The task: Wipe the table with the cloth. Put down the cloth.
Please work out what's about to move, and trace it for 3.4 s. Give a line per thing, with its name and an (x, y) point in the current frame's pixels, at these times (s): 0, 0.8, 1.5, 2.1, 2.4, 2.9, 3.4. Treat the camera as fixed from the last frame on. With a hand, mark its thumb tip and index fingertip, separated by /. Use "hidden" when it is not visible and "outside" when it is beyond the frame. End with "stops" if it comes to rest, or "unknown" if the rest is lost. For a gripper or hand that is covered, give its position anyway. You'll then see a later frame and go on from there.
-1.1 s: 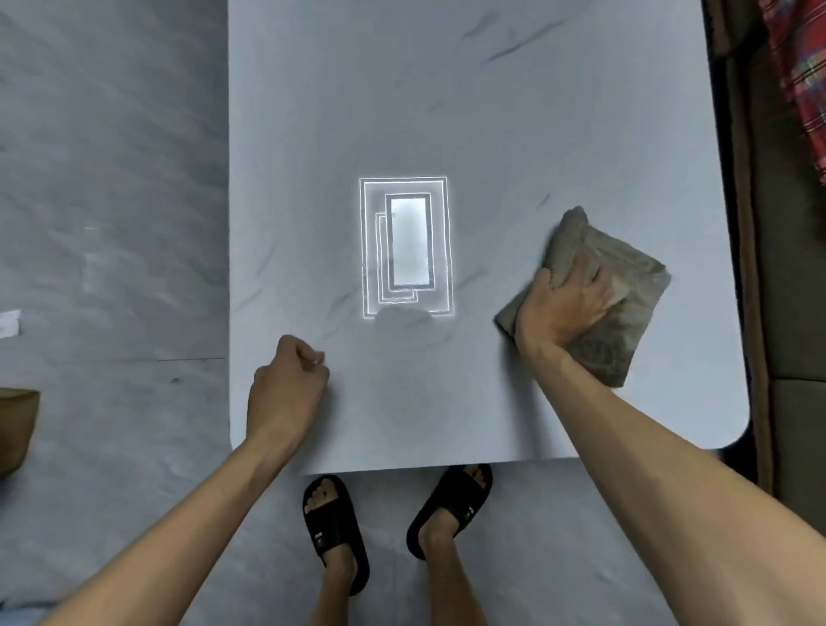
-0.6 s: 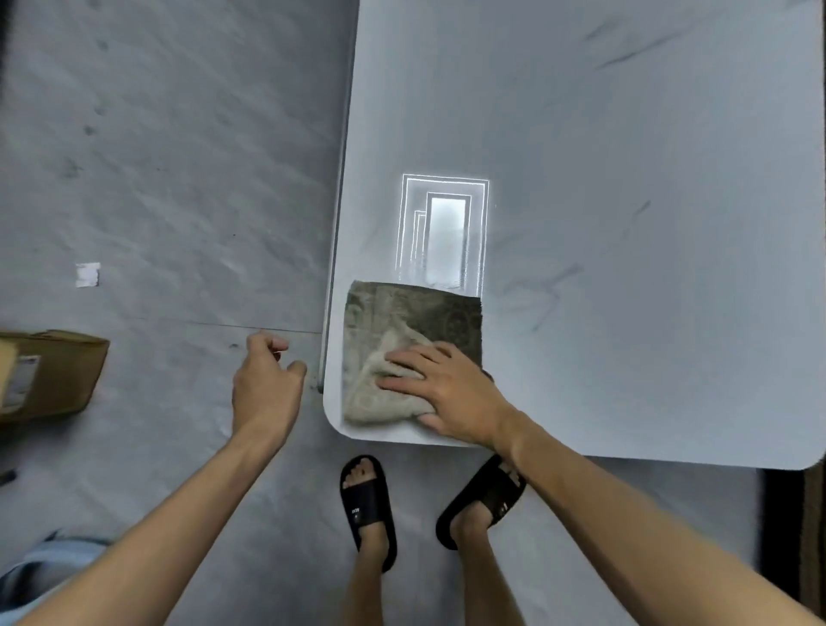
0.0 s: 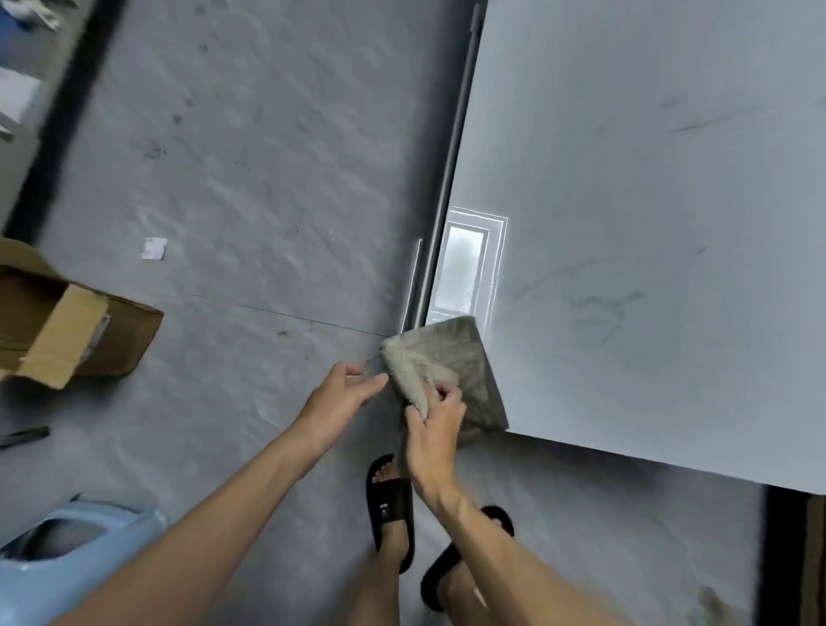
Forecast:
gray-brown cloth: (445, 374) outside outside outside outside outside outside
left hand: (385, 379)/(366, 376) outside outside outside outside outside outside
right hand: (409, 412)/(408, 381) outside outside outside outside outside outside

